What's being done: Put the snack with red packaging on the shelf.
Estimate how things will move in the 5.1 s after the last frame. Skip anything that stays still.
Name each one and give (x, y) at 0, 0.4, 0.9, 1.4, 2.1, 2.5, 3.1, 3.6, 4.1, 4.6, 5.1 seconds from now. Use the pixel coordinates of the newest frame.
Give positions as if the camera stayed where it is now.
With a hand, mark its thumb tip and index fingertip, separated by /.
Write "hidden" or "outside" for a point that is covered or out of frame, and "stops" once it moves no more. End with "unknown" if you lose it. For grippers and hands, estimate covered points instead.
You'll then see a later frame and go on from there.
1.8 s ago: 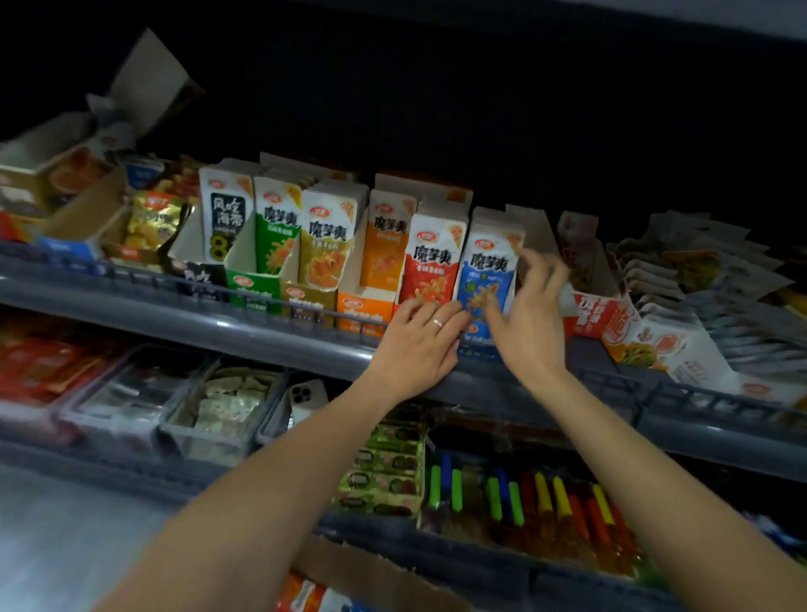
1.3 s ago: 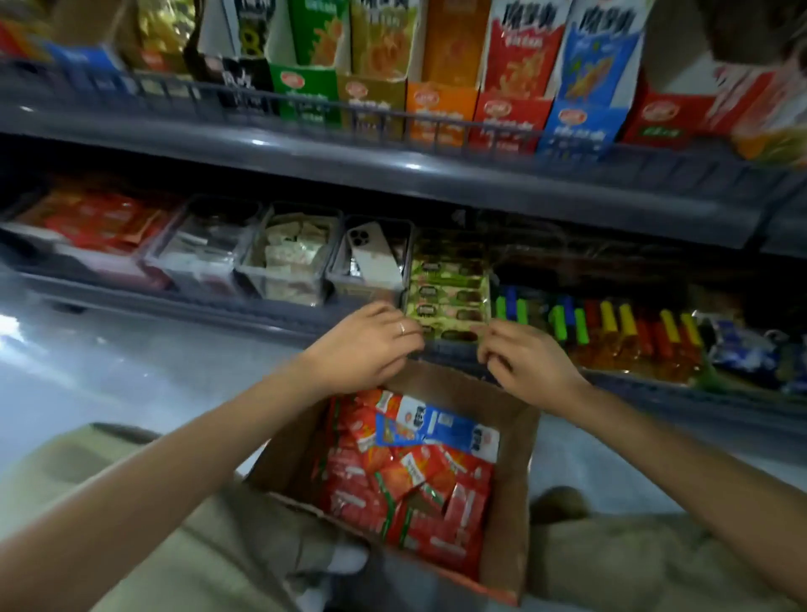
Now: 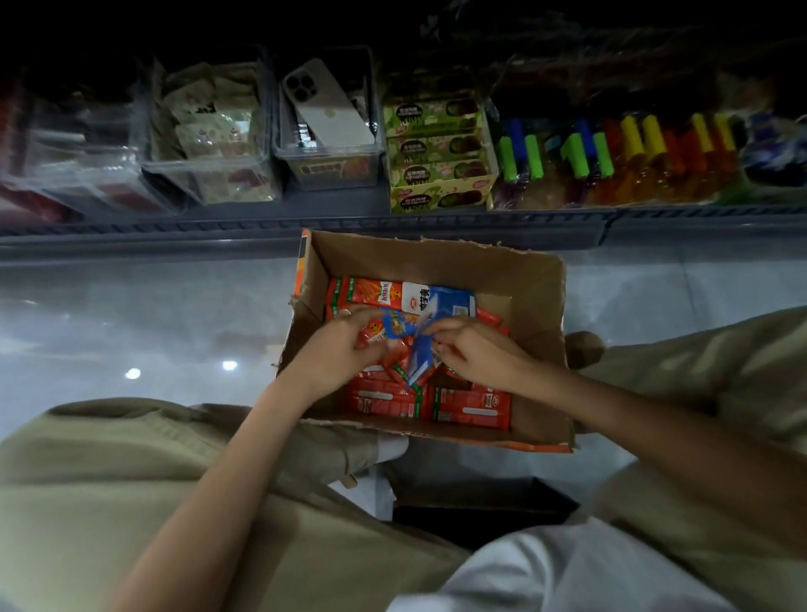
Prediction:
blue snack packet: (421, 353) (377, 318) (348, 314) (343, 315) hidden hidden hidden hidden hidden hidden hidden
blue snack packet: (439, 300) (439, 300) (437, 302) (446, 309) (409, 305) (350, 305) (318, 315) (348, 325) (419, 381) hidden hidden
blue snack packet: (401, 324) (401, 324) (401, 324) (401, 324) (401, 324) (401, 324) (418, 310) (416, 294) (409, 334) (461, 285) outside
left hand: (397, 341)/(389, 312) (367, 345)/(367, 302) (342, 322)/(332, 298) (338, 320)/(345, 291) (414, 327)/(395, 296) (353, 317)/(364, 288) (321, 324)/(322, 294) (343, 335)/(355, 306) (346, 308)/(411, 325) (465, 296)/(442, 232) unknown
right hand: (438, 343)/(425, 340) (416, 335)/(387, 323) (449, 348)/(444, 320) (454, 330)/(448, 324) (456, 337)/(428, 328) (455, 342)/(451, 349) (433, 349)/(419, 309) (459, 319)/(426, 302) (477, 351)/(431, 340) (534, 273)/(543, 247) unknown

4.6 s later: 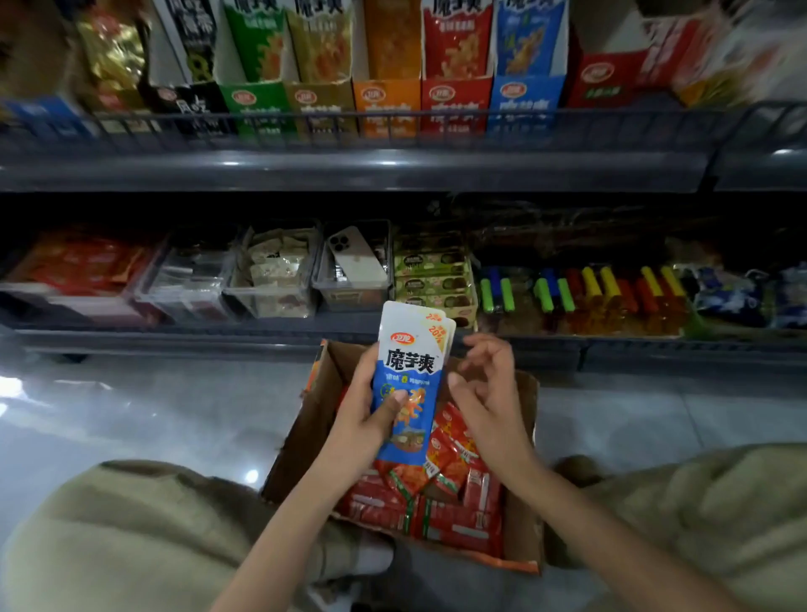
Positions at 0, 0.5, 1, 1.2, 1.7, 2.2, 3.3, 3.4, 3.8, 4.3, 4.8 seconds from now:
blue snack packet: (410, 381) (532, 144) outside outside outside outside outside (535, 1) (533, 1) (537, 7) (537, 7)
red and white display box: (607, 57) (607, 57) (607, 57) (607, 57) (607, 57) (607, 57) (607, 57) (607, 57) (607, 57) (607, 57) (608, 9)
left hand: (408, 388)/(396, 342) (520, 179)/(483, 78) (508, 98)/(500, 82) (505, 100)/(494, 83) (505, 102)/(499, 71) stops
right hand: (448, 372)/(456, 354) (500, 156)/(531, 76) outside outside outside (531, 37)/outside (504, 53)/outside (507, 33)/outside (509, 24)/outside (629, 17)/outside (581, 86)/(562, 62)

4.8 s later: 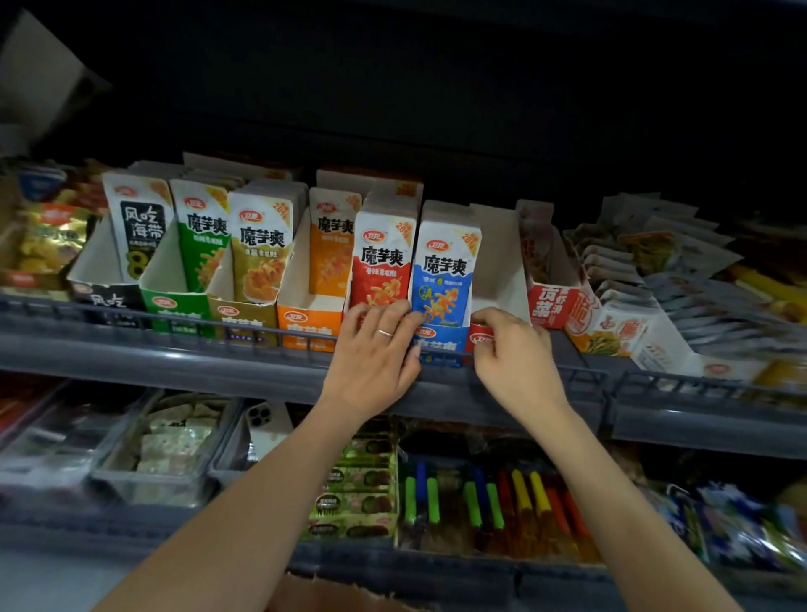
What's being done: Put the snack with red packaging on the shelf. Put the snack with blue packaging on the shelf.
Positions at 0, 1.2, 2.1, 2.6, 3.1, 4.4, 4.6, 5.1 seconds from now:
red and white display box: (499, 288) (507, 316) stops
left hand: (416, 340)/(413, 313) outside/(309, 606) outside outside outside outside outside outside
right hand: (484, 336)/(469, 313) (412, 557)/(393, 548) outside outside outside outside outside outside/(398, 593)

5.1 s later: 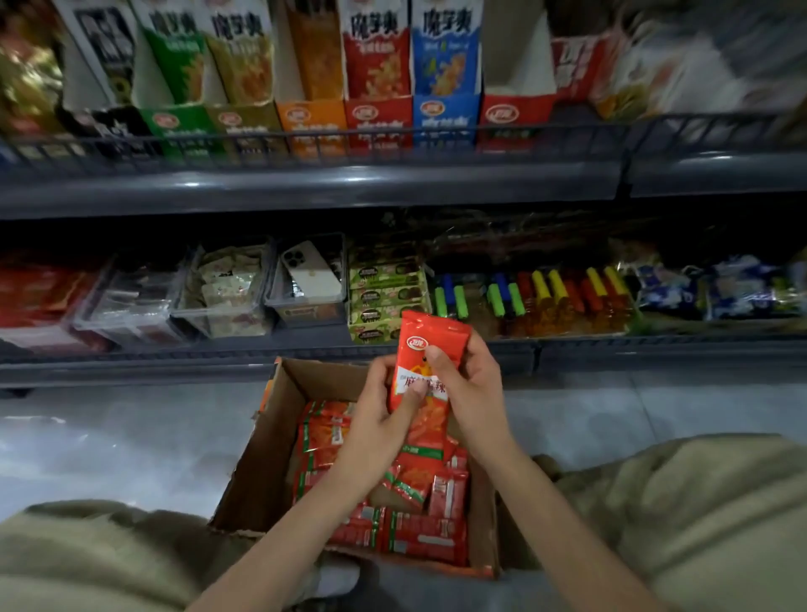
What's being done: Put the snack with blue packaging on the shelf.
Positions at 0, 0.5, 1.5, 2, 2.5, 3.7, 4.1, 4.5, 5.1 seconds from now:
red snack packet: (426, 382) (511, 208) (506, 25) (503, 23) (500, 11) outside (512, 12) (512, 12) (496, 79)
left hand: (431, 383)/(419, 364) (529, 254)/(496, 200) (473, 127)/(486, 83) (474, 126)/(485, 81) (473, 130)/(482, 86) (472, 130)/(481, 87) (467, 129)/(474, 93) (464, 131)/(472, 90) (465, 130)/(481, 82)
right hand: (427, 349)/(434, 328) (502, 224)/(528, 187) (515, 12)/outside outside outside (516, 27)/(506, 34) (553, 41)/(526, 30) (519, 63)/(513, 59) (505, 104)/(498, 90)

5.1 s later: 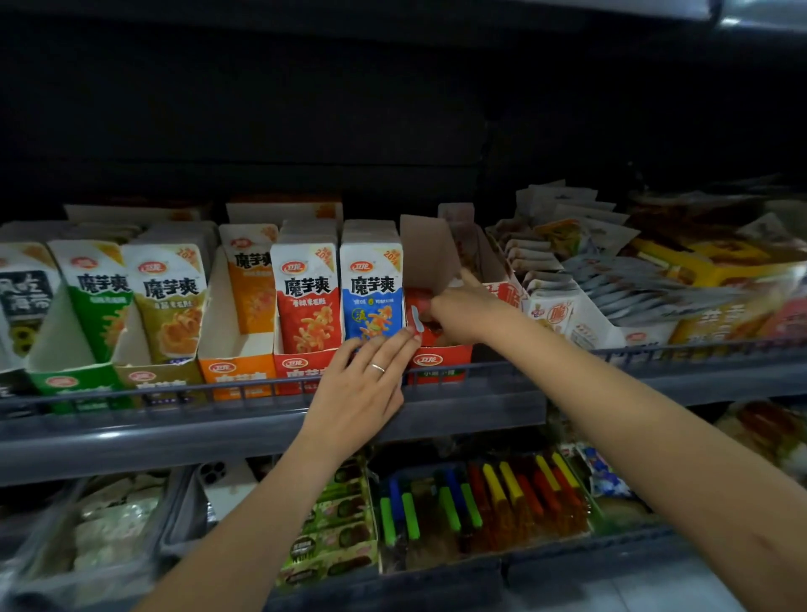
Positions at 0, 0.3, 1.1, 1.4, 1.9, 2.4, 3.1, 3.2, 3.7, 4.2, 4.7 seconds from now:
red snack packet: (421, 315) (420, 314) (419, 312) (424, 289) (427, 278) (419, 262) (421, 255) (419, 255) (420, 254) (417, 267) hidden
left hand: (397, 372)/(408, 330) (397, 372)/(408, 330) (394, 374)/(405, 332) (395, 376)/(402, 334) (396, 375)/(403, 334) (397, 377)/(404, 334) (396, 375)/(405, 333) (396, 375)/(405, 333) (395, 375)/(404, 333) (388, 396)/(402, 353) outside
right hand: (432, 334)/(425, 318) (430, 328)/(424, 320) (420, 319)/(417, 298) (429, 283)/(431, 268) (435, 267)/(435, 237) (429, 259)/(432, 254) (438, 292)/(440, 287) (430, 284)/(431, 284) (435, 282)/(418, 267) (468, 415)/(443, 406) outside

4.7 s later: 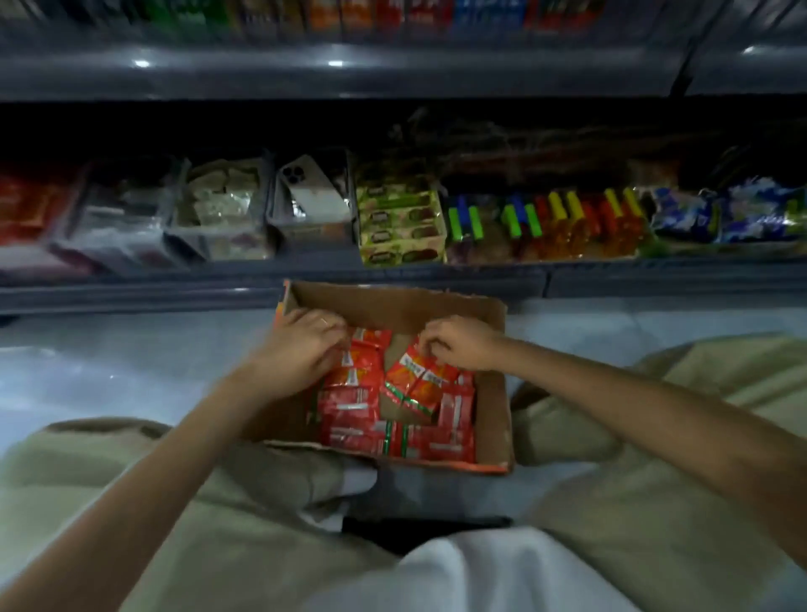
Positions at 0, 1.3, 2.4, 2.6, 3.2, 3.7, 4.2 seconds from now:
red snack packet: (407, 370) (410, 364) (330, 371) (328, 371) (313, 376) (302, 342) hidden
red snack packet: (431, 384) (431, 384) (431, 384) (431, 384) (433, 377) (333, 371) (337, 361)
left hand: (333, 355)/(335, 350) (308, 376)/(320, 363) (335, 372)/(342, 350) (331, 371)/(340, 359) (317, 374)/(327, 361) (309, 374)/(324, 364) (337, 358)/(333, 337)
right hand: (431, 343)/(421, 353) (391, 374)/(386, 377) (405, 414)/(405, 421) (425, 439)/(429, 440) (417, 384)/(414, 394) (352, 369)/(345, 385) (354, 355)/(353, 373)

